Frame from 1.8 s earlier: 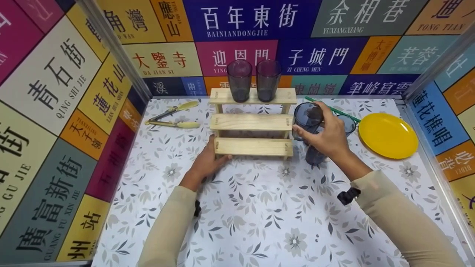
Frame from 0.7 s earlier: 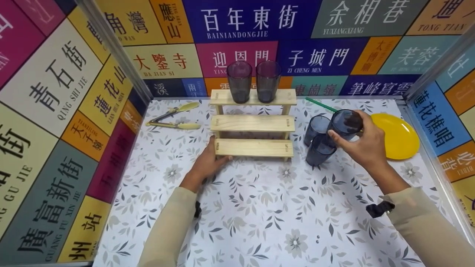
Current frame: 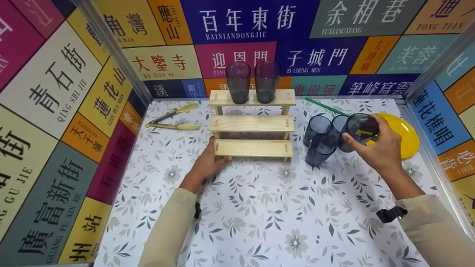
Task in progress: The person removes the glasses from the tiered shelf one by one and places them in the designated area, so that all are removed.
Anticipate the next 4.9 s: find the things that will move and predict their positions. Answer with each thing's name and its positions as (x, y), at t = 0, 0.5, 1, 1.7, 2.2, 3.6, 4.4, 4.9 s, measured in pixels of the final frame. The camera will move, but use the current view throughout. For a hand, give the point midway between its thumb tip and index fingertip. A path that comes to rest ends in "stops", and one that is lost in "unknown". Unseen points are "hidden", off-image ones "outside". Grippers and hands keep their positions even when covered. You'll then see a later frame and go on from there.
blue-gray translucent glass: (358, 132) (355, 145) (349, 151) (347, 150) (345, 149) (343, 150) stops
right hand: (360, 123) (359, 138) (353, 143) (350, 143) (349, 142) (355, 131) (332, 100) (301, 90)

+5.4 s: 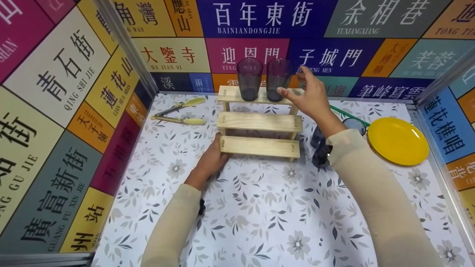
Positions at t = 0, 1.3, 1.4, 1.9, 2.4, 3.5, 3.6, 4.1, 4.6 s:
blue-gray translucent glass: (278, 80) (279, 79) (280, 79) (285, 81) (292, 88) (306, 111) (307, 113) (309, 125) (311, 140)
right hand: (294, 75) (280, 68) (282, 67) (287, 70) (293, 77) (308, 101) (308, 104) (311, 116) (312, 132)

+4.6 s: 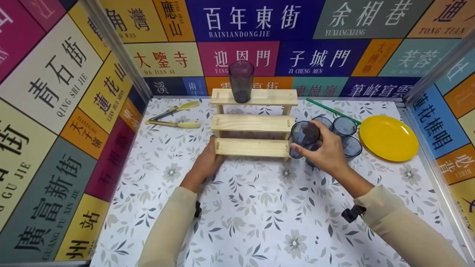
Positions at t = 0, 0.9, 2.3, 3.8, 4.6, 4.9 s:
blue-gray translucent glass: (304, 139) (307, 167) (329, 174) (315, 174) stops
right hand: (304, 131) (308, 160) (328, 167) (340, 155) (318, 105) (295, 90)

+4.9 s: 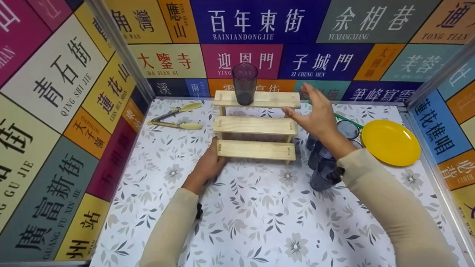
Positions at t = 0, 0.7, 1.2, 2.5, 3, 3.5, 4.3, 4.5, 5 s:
blue-gray translucent glass: (245, 84) (245, 84) (245, 83) (255, 84) (274, 91) (289, 99) (323, 117) (331, 123) (349, 138)
right hand: (298, 93) (258, 76) (247, 72) (257, 73) (275, 80) (290, 88) (325, 108) (333, 114) (352, 129)

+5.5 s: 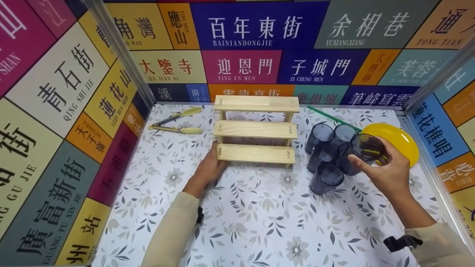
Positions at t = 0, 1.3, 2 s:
blue-gray translucent glass: (362, 153) (357, 177) (353, 180)
right hand: (364, 145) (358, 170) (355, 172)

